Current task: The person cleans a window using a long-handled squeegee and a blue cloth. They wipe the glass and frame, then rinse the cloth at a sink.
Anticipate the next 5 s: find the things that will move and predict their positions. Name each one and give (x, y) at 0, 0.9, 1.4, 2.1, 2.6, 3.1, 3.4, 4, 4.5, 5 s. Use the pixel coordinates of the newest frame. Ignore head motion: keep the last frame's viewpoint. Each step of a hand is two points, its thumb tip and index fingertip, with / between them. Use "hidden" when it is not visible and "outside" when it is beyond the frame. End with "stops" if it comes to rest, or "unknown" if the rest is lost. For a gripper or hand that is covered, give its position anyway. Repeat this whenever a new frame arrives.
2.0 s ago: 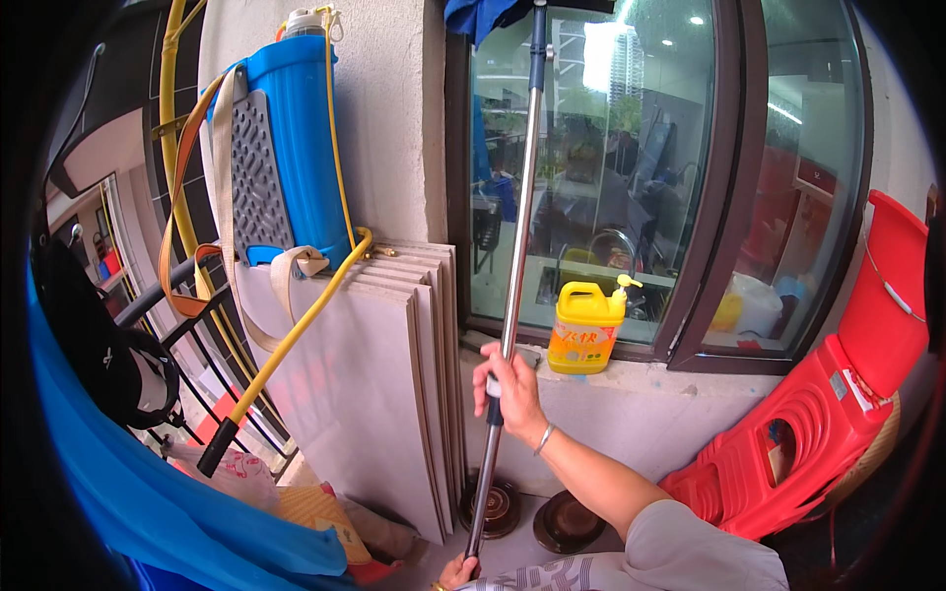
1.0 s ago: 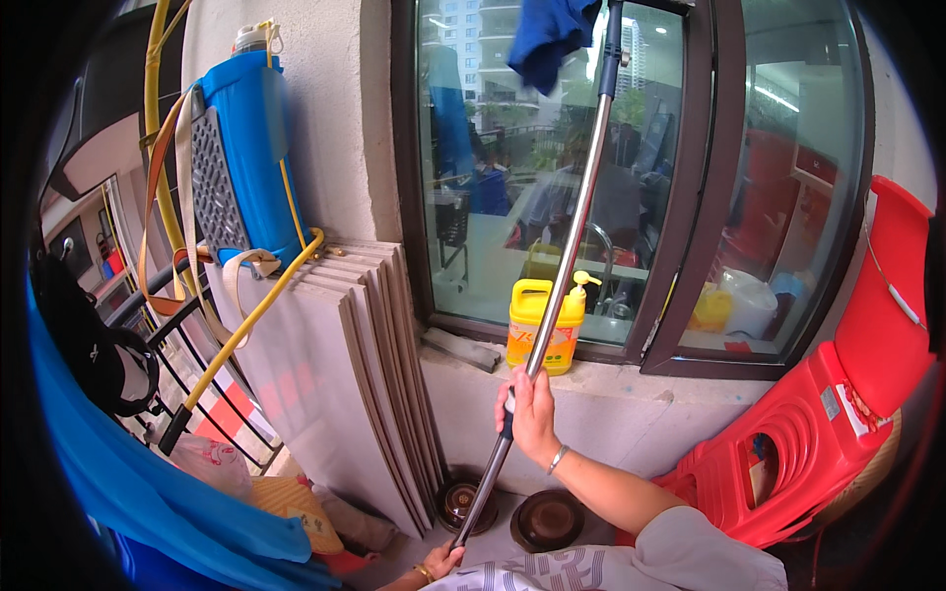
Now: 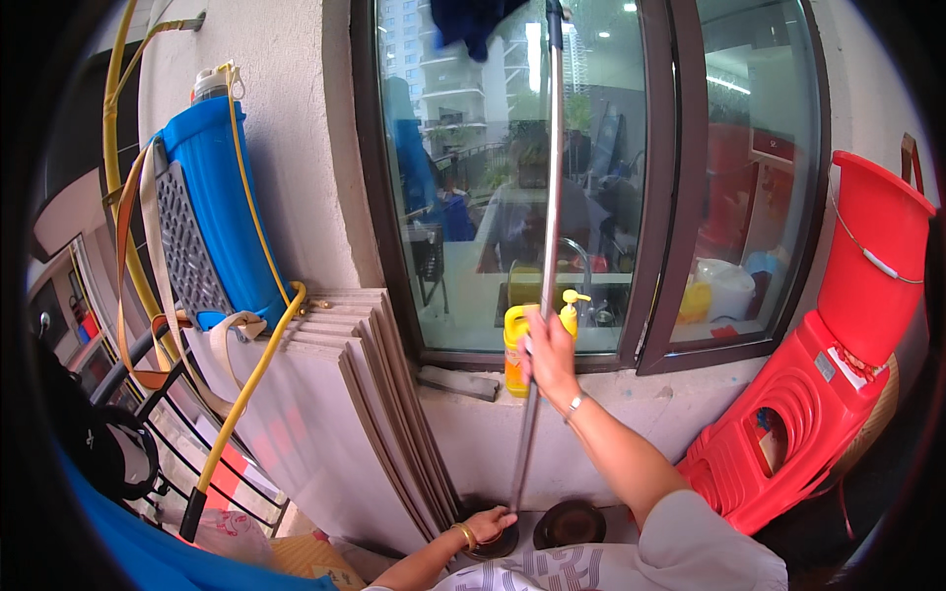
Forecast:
long-handled squeegee: (550, 259) (674, 302) (552, 398) (581, 343) (626, 255) (612, 168) (547, 158) (554, 159) (555, 188) (569, 150)
blue cloth: (473, 21) (537, 184) (437, 200) (599, 139) (602, 38) hidden hidden hidden hidden hidden
left hand: (515, 515)/(506, 509) (502, 81)/(505, 92) (466, 88)/(460, 112) (629, 256)/(649, 231) (573, 418)/(573, 397) (597, 351)/(619, 388) (506, 458)/(522, 484) (524, 361)/(548, 409) (529, 395)/(545, 428) (544, 311)/(568, 360)
right hand: (532, 313)/(529, 306) (682, 522)/(689, 531) (685, 565)/(691, 566) (640, 531)/(646, 537) (649, 400)/(639, 393) (588, 29)/(583, 42) (542, 178)/(534, 185) (536, 74)/(562, 51) (540, 105)/(567, 80) (546, 8)/(559, 9)

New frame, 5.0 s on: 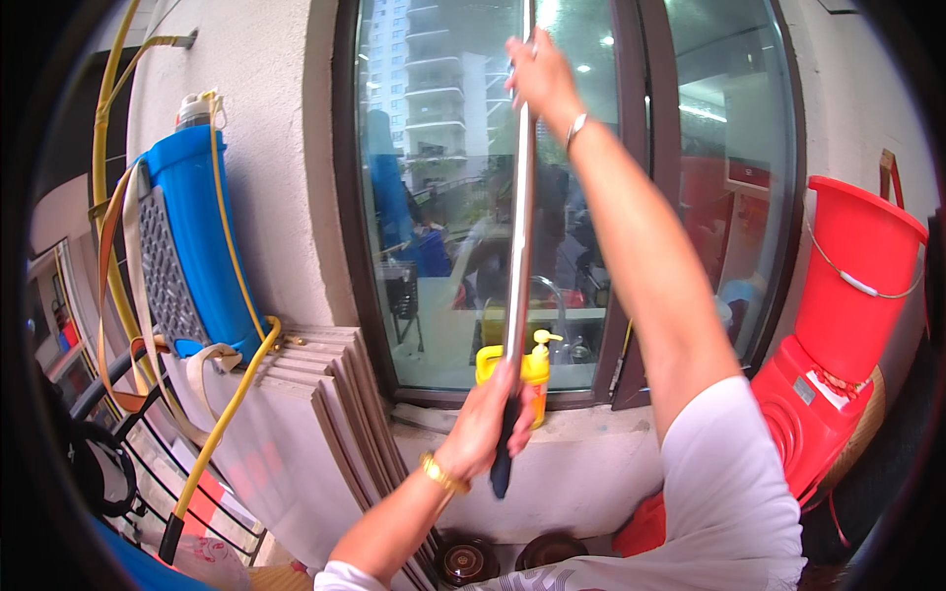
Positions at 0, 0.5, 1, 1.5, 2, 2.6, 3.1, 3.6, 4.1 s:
long-handled squeegee: (525, 192) (423, 287) (386, 300) (441, 262) (447, 310) (419, 313) (402, 329) (342, 333) (403, 390)
blue cloth: hidden hidden (480, 36) (363, 31) (354, 61) (347, 91) (369, 168) (348, 114) (367, 224)
left hand: (500, 357)/(527, 405) (428, 458)/(452, 484) (417, 569)/(433, 586) (474, 540)/(471, 549) (479, 478)/(470, 502) (467, 536)/(461, 554) outside (402, 565)/(397, 584) outside
right hand: (508, 44)/(523, 44) (401, 206)/(439, 165) (372, 419)/(393, 362) (444, 320)/(400, 326) (429, 222)/(450, 191) (402, 371)/(411, 369) (370, 372)/(372, 361) (323, 236)/(330, 240) (383, 480)/(387, 474)

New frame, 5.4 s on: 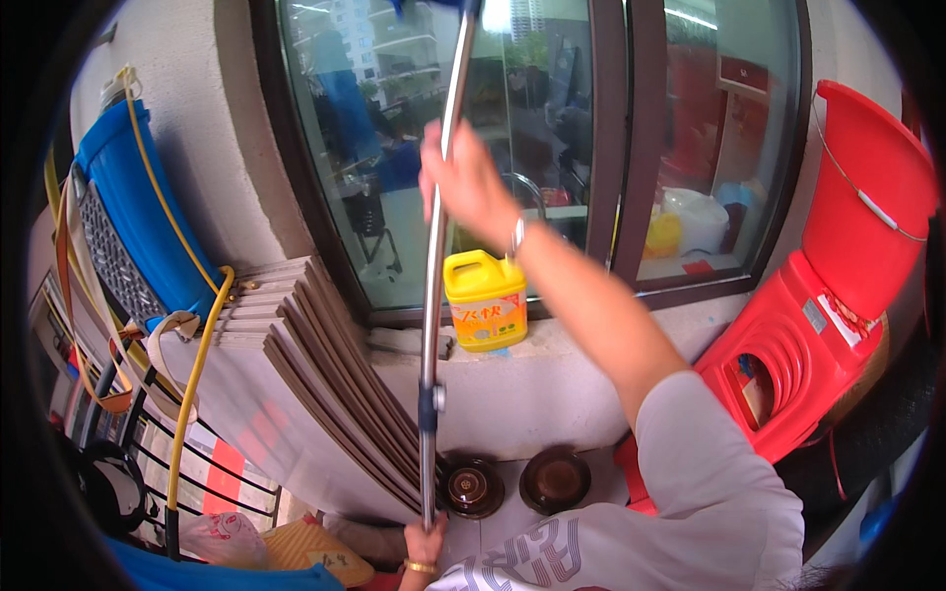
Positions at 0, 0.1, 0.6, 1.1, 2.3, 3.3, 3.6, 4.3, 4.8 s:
long-handled squeegee: (435, 251) (438, 234) (476, 308) (573, 299) (604, 238) (593, 373) (582, 350) (491, 212) (463, 292)
blue cloth: (421, 4) (430, 35) (458, 133) hidden (506, 127) (526, 275) (508, 257) (416, 216) (349, 187)
yellow detergent pump bottle: (486, 301) (486, 301) (486, 301) (486, 301) (237, 254) (219, 255) stops
left hand: (444, 516)/(435, 532) (453, 496)/(445, 514) (446, 584)/(430, 587) (462, 402)/(445, 380) (185, 166)/(195, 151) (140, 225)/(120, 198) (381, 360)/(382, 333) (509, 295)/(524, 300) (528, 435)/(529, 427)
right hand: (427, 149)/(430, 145) (435, 92)/(443, 103) (453, 383)/(456, 375) (567, 198)/(547, 212) (599, 281)/(591, 291) (594, 419)/(599, 424) (586, 397)/(593, 404) (445, 90)/(457, 114) (467, 323)/(481, 330)

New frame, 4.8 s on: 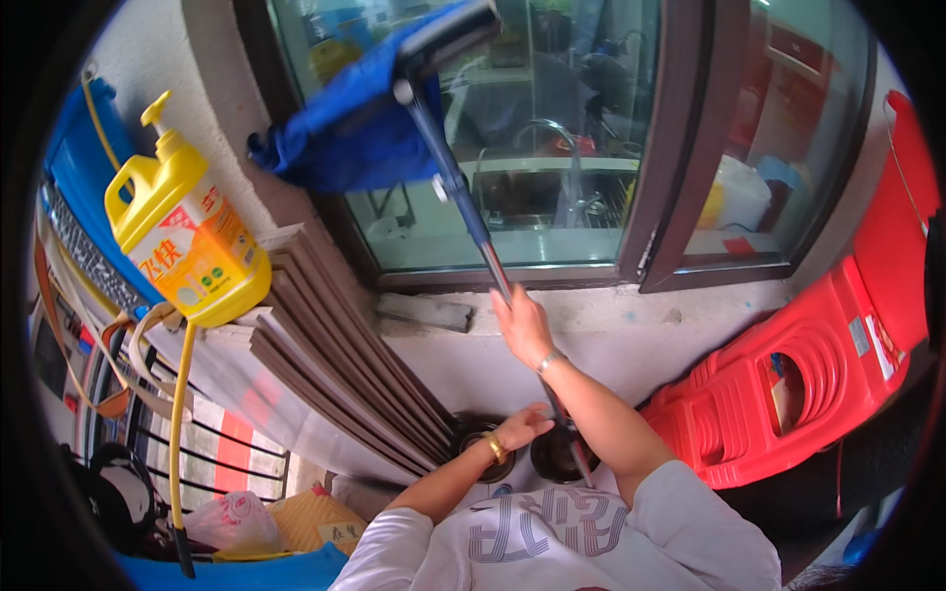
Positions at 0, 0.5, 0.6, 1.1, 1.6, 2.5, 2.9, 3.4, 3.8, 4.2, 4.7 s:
long-handled squeegee: (488, 254) (596, 330) (614, 317) (707, 303) (720, 347) (749, 369) (713, 380) (744, 396) (778, 396) (767, 395) (740, 410)
blue cloth: (355, 133) (530, 218) (547, 204) (497, 128) outside (575, 221) (569, 265) (629, 199) (638, 187) (621, 254) (623, 258)
left hand: (550, 416)/(550, 404) (496, 237)/(468, 219) (499, 218)/(489, 216) (404, 30)/(420, 24) outside (599, 239)/(633, 223) (601, 286)/(619, 279) (636, 163)/(637, 150) (653, 193)/(672, 179) (636, 261)/(649, 248) (623, 256)/(644, 244)
right hand: (493, 294)/(508, 301) (605, 393)/(613, 403) (621, 391)/(628, 399) (704, 394)/(697, 396) (704, 431)/(695, 434) (709, 444)/(699, 445) (698, 457)/(689, 456) (714, 464)/(708, 461) (734, 458)/(722, 458) (728, 458)/(719, 458) (719, 475)/(712, 471)

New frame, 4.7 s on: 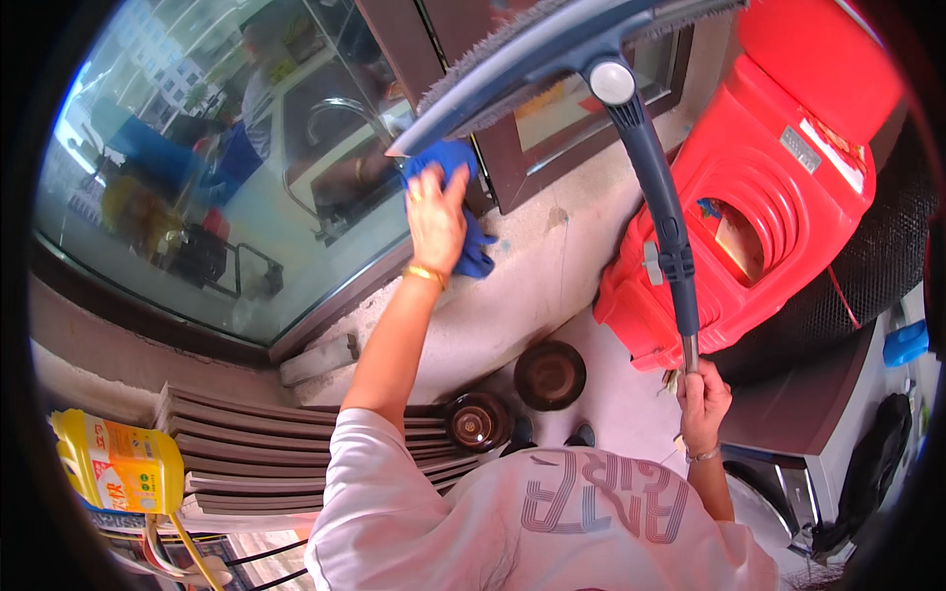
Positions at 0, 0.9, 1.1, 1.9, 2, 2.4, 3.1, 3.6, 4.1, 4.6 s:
long-handled squeegee: (681, 288) (690, 280) (682, 263) (670, 277) (673, 268) (656, 245) (590, 242) (579, 252) (607, 255) (584, 226)
blue cloth: (451, 199) (442, 212) (457, 247) (433, 247) (440, 249) (388, 303) (251, 406) (198, 347) (272, 368) (286, 355)
left hand: (451, 196)/(465, 171) (458, 198)/(468, 177) (469, 243)/(478, 223) (467, 232)/(465, 225) (472, 229)/(470, 216) (358, 303)/(361, 292) (233, 409)/(202, 387) (180, 309)/(149, 310) (279, 339)/(265, 342) (299, 337)/(293, 327)
right hand: (692, 371)/(683, 369) (689, 374)/(680, 370) (684, 363)/(672, 367) (677, 370)/(668, 368) (678, 369)/(668, 369) (670, 356)/(657, 359) (630, 336)/(619, 340) (629, 341)/(620, 343) (644, 341)/(633, 344) (624, 324)/(613, 329)

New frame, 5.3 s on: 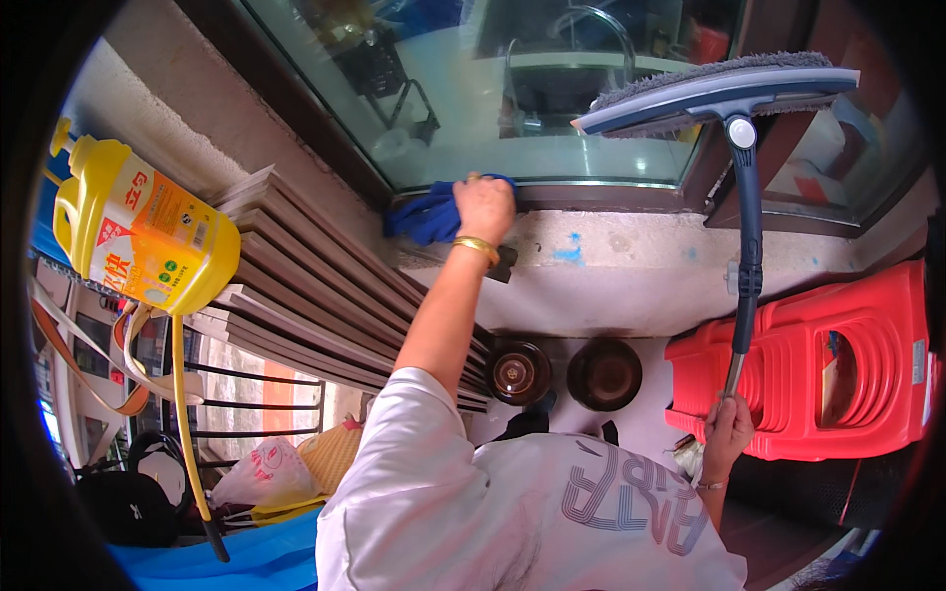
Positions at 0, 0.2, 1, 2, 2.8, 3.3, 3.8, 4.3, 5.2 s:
long-handled squeegee: (746, 303) (751, 312) (760, 327) (746, 383) (759, 312) (656, 356) (510, 299) (471, 288) (502, 332)
blue cloth: (440, 211) (483, 208) (431, 236) (579, 212) (752, 389) (697, 380) (784, 257) (746, 228) (851, 227)
left hand: (498, 199)/(498, 200) (562, 198)/(561, 199) (404, 197)/(398, 199) (666, 203)/(659, 202) (770, 332)/(772, 297) (702, 378)/(700, 375) (555, 289)/(561, 263) (507, 266)/(508, 246) (379, 269)/(397, 244)
right hand: (730, 399)/(719, 398) (729, 408)/(719, 405) (730, 417)/(719, 414) (711, 478)/(716, 473) (730, 427)/(725, 412) (690, 383)/(691, 353) (797, 255)/(807, 239) (750, 235)/(761, 210) (854, 215)/(865, 226)

